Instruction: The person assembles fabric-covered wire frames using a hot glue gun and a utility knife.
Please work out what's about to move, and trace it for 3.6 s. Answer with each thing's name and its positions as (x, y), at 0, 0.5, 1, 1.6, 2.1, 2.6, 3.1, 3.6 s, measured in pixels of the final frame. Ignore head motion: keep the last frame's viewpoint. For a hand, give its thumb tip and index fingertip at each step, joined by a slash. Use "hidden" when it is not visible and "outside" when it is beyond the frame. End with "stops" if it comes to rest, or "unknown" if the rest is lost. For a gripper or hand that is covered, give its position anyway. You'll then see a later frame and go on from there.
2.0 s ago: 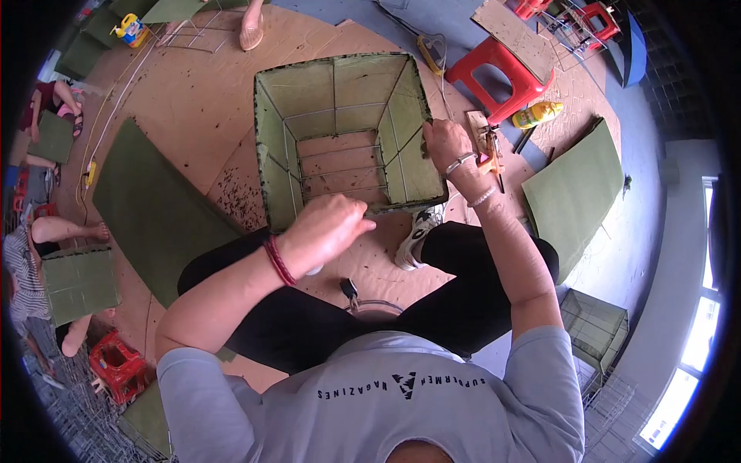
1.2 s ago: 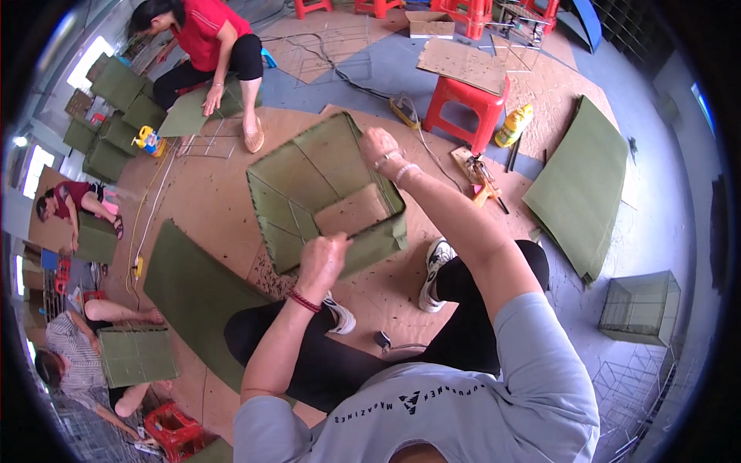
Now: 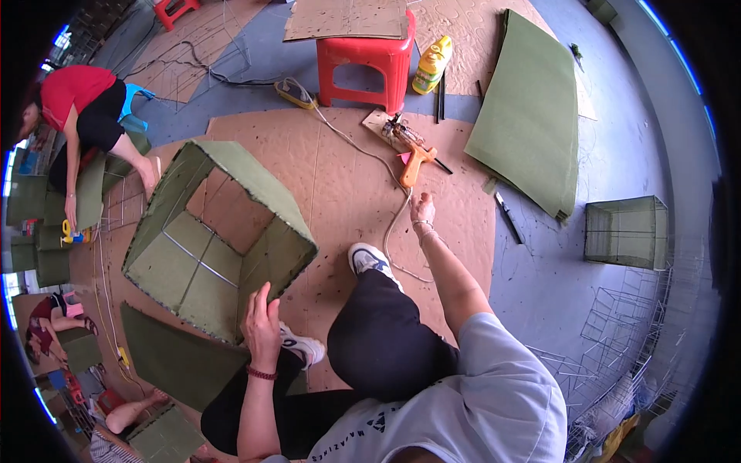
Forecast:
green fabric-covered wire frame: (218, 237) (209, 236) (217, 244) (236, 251) (249, 259) stops
orange hot glue gun: (412, 150) (412, 151) (297, 196) (184, 252) (209, 253) (206, 254) (213, 254) (215, 254)
left hand: (276, 301)/(268, 285) (272, 298)/(251, 280) (262, 298)/(252, 280) (286, 318)/(279, 310) (290, 322)/(285, 315) (291, 323)/(286, 316) (290, 323)/(284, 316) (286, 319)/(282, 313)
right hand: (410, 194)/(424, 192) (428, 163)/(432, 165) (380, 218)/(361, 182) (280, 260)/(290, 239) (304, 266)/(295, 230) (289, 267)/(299, 240) (315, 269)/(295, 234) (314, 270)/(298, 238)

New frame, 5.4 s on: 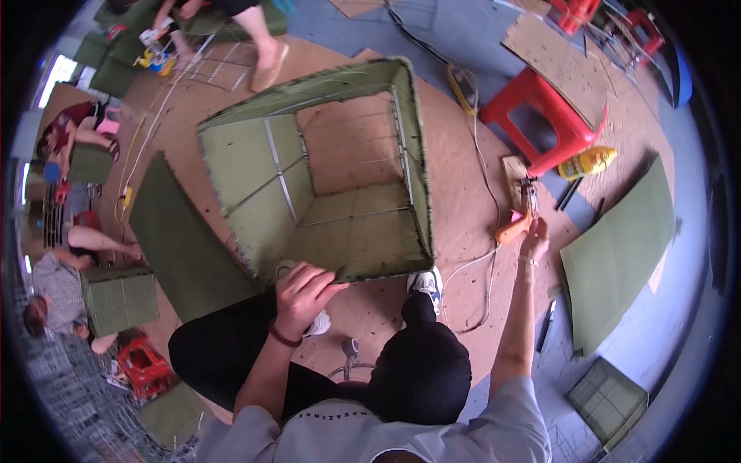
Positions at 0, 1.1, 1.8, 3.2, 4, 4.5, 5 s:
green fabric-covered wire frame: (324, 171) (343, 179) (355, 163) (341, 159) (333, 167) stops
left hand: (350, 283)/(339, 276) (357, 279)/(355, 271) (363, 258)/(367, 255) (355, 249)/(345, 238) (355, 258)/(345, 247) (355, 258)/(345, 247) (353, 266)/(346, 257)
right hand: (549, 231)/(547, 228) (393, 274)/(384, 265) (404, 263)/(398, 255) (370, 269)/(373, 235) (388, 268)/(392, 252) (396, 249)/(410, 239) (368, 200)/(393, 183)

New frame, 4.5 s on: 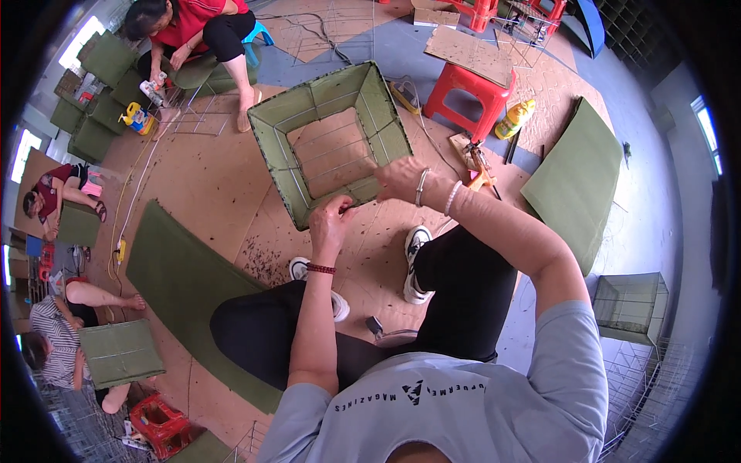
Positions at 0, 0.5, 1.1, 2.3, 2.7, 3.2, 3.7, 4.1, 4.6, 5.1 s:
green fabric-covered wire frame: (330, 144) (328, 145) (334, 155) (334, 152) (338, 149) (314, 175) (325, 186) (347, 172) (344, 150) (340, 138)
left hand: (357, 210)/(348, 205) (358, 215)/(350, 210) (362, 225)/(357, 219) (361, 221)/(353, 218) (285, 185)/(251, 180) (325, 239)/(329, 234) (342, 254)/(342, 248) (367, 233)/(369, 229) (354, 205)/(369, 204) (373, 198)/(366, 190)
right hand: (385, 192)/(392, 183) (362, 152)/(374, 140) (396, 153)/(396, 141) (381, 197)/(378, 179) (400, 151)/(408, 152) (340, 130)/(329, 116) (355, 150)/(332, 141) (368, 197)/(357, 181) (389, 211)/(378, 201) (383, 193)/(381, 190)

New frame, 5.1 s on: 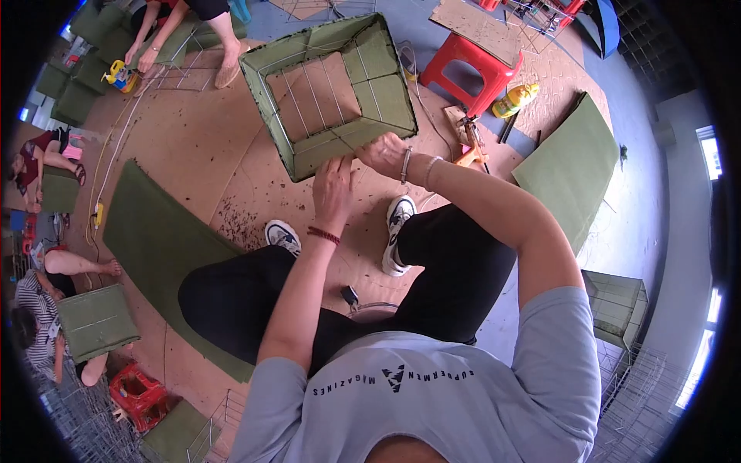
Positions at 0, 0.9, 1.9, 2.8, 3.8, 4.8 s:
green fabric-covered wire frame: (328, 96) (325, 78) (331, 84) (318, 78) (317, 96) (325, 75)
orange hot glue gun: (472, 146) (472, 146) (483, 162) (437, 110) (405, 104) (490, 154)
left hand: (358, 163)/(351, 154) (351, 145)/(347, 143) (354, 153)/(352, 138) (343, 143)/(348, 129) (352, 163)/(355, 154) (340, 143)/(337, 137)
right hand: (369, 158)/(367, 155) (364, 146)/(357, 139) (470, 169)/(473, 171) (449, 120)/(430, 114) (418, 112)/(416, 118) (504, 161)/(491, 163)

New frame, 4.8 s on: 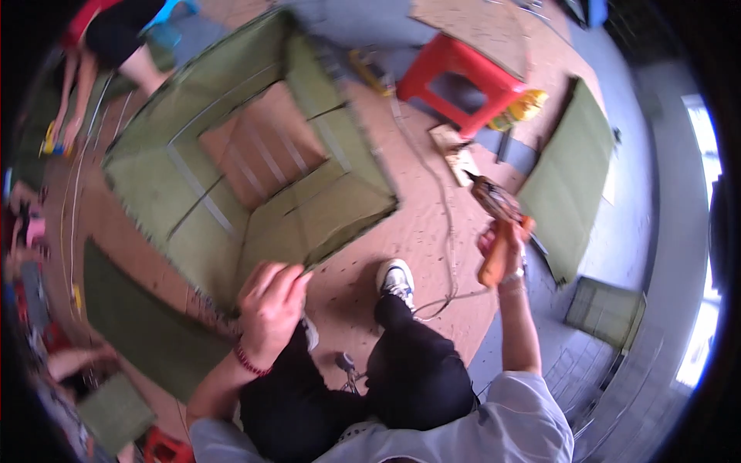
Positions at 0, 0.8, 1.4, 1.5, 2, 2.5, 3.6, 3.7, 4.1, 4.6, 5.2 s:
green fabric-covered wire frame: (255, 162) (252, 170) (248, 183) (248, 181) (242, 182) (246, 177) stops
orange hot glue gun: (501, 220) (460, 178) (460, 178) (460, 178) (460, 178) (460, 178) (445, 227) (418, 222) (338, 263) (333, 275) (320, 247)
left hand: (302, 274)/(296, 271) (308, 277)/(299, 277) (315, 290)/(307, 289) (315, 288)/(307, 288) (311, 282)/(303, 284) (309, 278)/(296, 280) (306, 283)/(295, 283) (295, 283)/(285, 277) (302, 290)/(296, 276) (306, 297)/(299, 277) (305, 298)/(297, 277)
right hand: (517, 222)/(499, 221) (479, 178)/(476, 170) (347, 276)/(333, 265) (342, 276)/(332, 264) (342, 282)/(324, 248) (456, 207)/(456, 212) (458, 289)/(472, 237) (453, 267)/(470, 240) (403, 254)/(389, 226) (396, 244)/(366, 225) (386, 220)/(354, 203)

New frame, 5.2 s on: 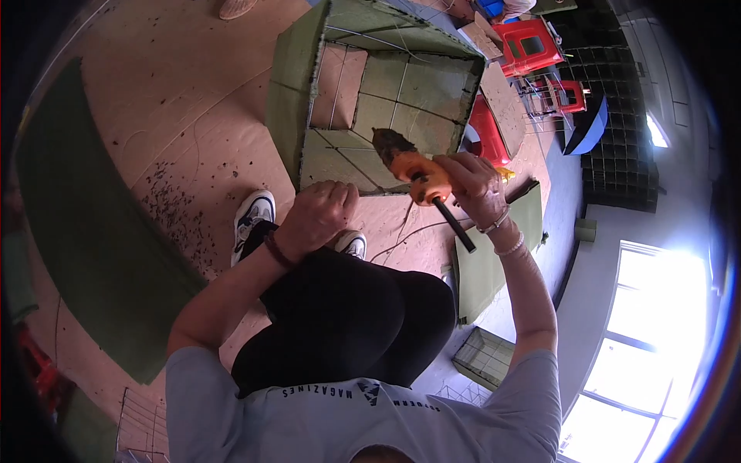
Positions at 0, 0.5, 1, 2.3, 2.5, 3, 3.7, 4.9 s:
green fabric-covered wire frame: (373, 98) (373, 100) (374, 100) (376, 105) (374, 104) (377, 99) (368, 90) (397, 114)
orange hot glue gun: (415, 169) (412, 187) (408, 190) (449, 93) (447, 113) (475, 223) (485, 172) (445, 179)
left hand: (339, 210)/(347, 188) (340, 210)/(348, 188) (341, 205)/(345, 196) (331, 202)/(338, 190) (333, 201)/(341, 188) (337, 191)/(338, 186) (335, 184)/(334, 180) (386, 200)/(382, 189)
right hand: (449, 179)/(442, 159) (444, 191)/(437, 172) (441, 193)/(433, 175) (440, 144)/(450, 125) (438, 153)/(444, 137) (461, 246)/(462, 231) (459, 192)/(462, 188) (419, 188)/(427, 170)

